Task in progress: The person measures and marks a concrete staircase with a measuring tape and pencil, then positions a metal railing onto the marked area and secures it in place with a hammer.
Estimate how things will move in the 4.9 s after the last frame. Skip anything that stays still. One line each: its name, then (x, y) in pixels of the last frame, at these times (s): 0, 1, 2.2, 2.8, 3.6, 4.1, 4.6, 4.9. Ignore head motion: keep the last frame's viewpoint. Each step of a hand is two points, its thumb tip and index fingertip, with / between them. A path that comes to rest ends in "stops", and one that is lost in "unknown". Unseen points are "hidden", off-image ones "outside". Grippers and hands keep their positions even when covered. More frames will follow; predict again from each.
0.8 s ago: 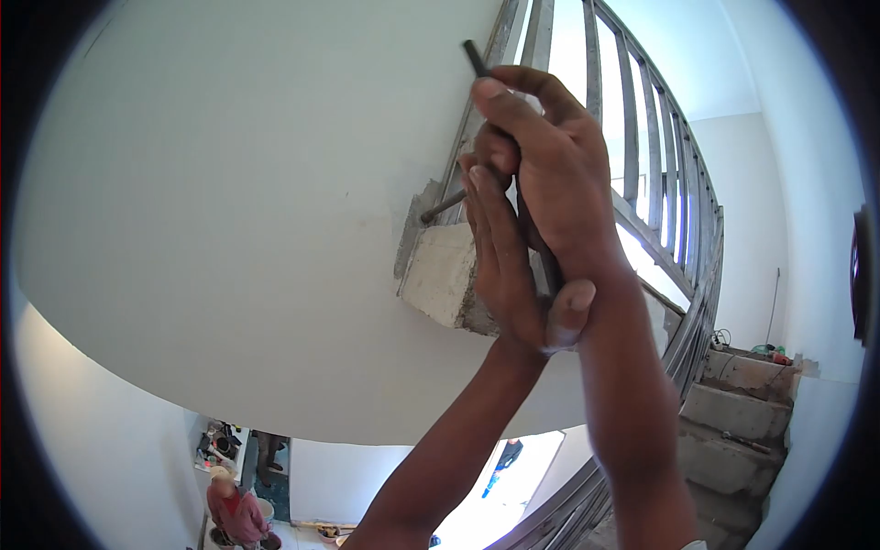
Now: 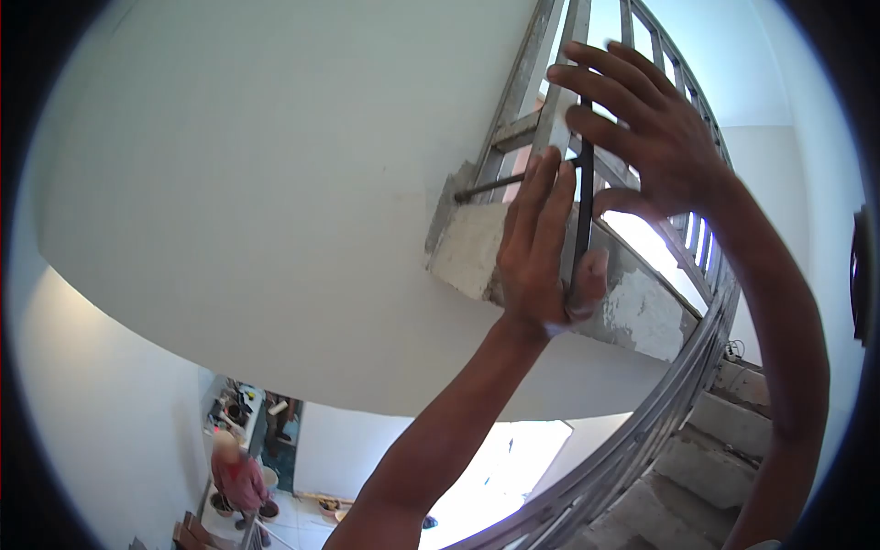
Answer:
black T-handle socket wrench: (584, 165) (533, 157) (568, 184) (543, 160) (548, 170) (519, 149) hidden outside
left hand: (597, 251)/(560, 164) (455, 60)/(505, 77) (481, 236)/(484, 177) (518, 72)/(471, 45) (578, 106)/(537, 69) (414, 291)/(421, 284) (416, 363)/(417, 356) (522, 179)/(494, 175)
right hand: (583, 206)/(583, 115) (525, 206)/(528, 190) (566, 226)/(556, 159) (515, 209)/(554, 175) (514, 138)/(509, 129) (525, 91)/(520, 97) unknown

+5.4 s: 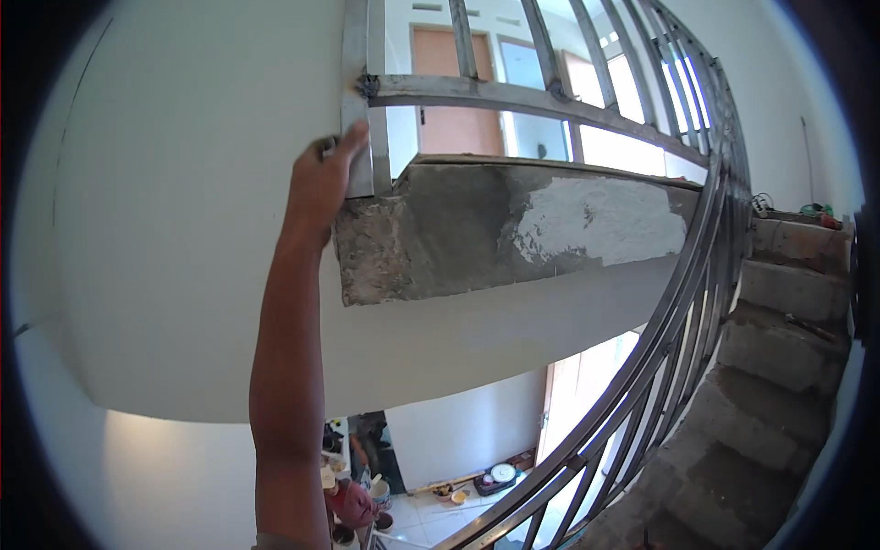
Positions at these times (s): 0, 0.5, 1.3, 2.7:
left hand: (367, 125)/(350, 145) (376, 108)/(337, 131) (377, 126)/(345, 133) (371, 151)/(331, 179)
right hand: (626, 542)/(629, 548) (623, 522)/(625, 527) (635, 531)/(636, 534) outside

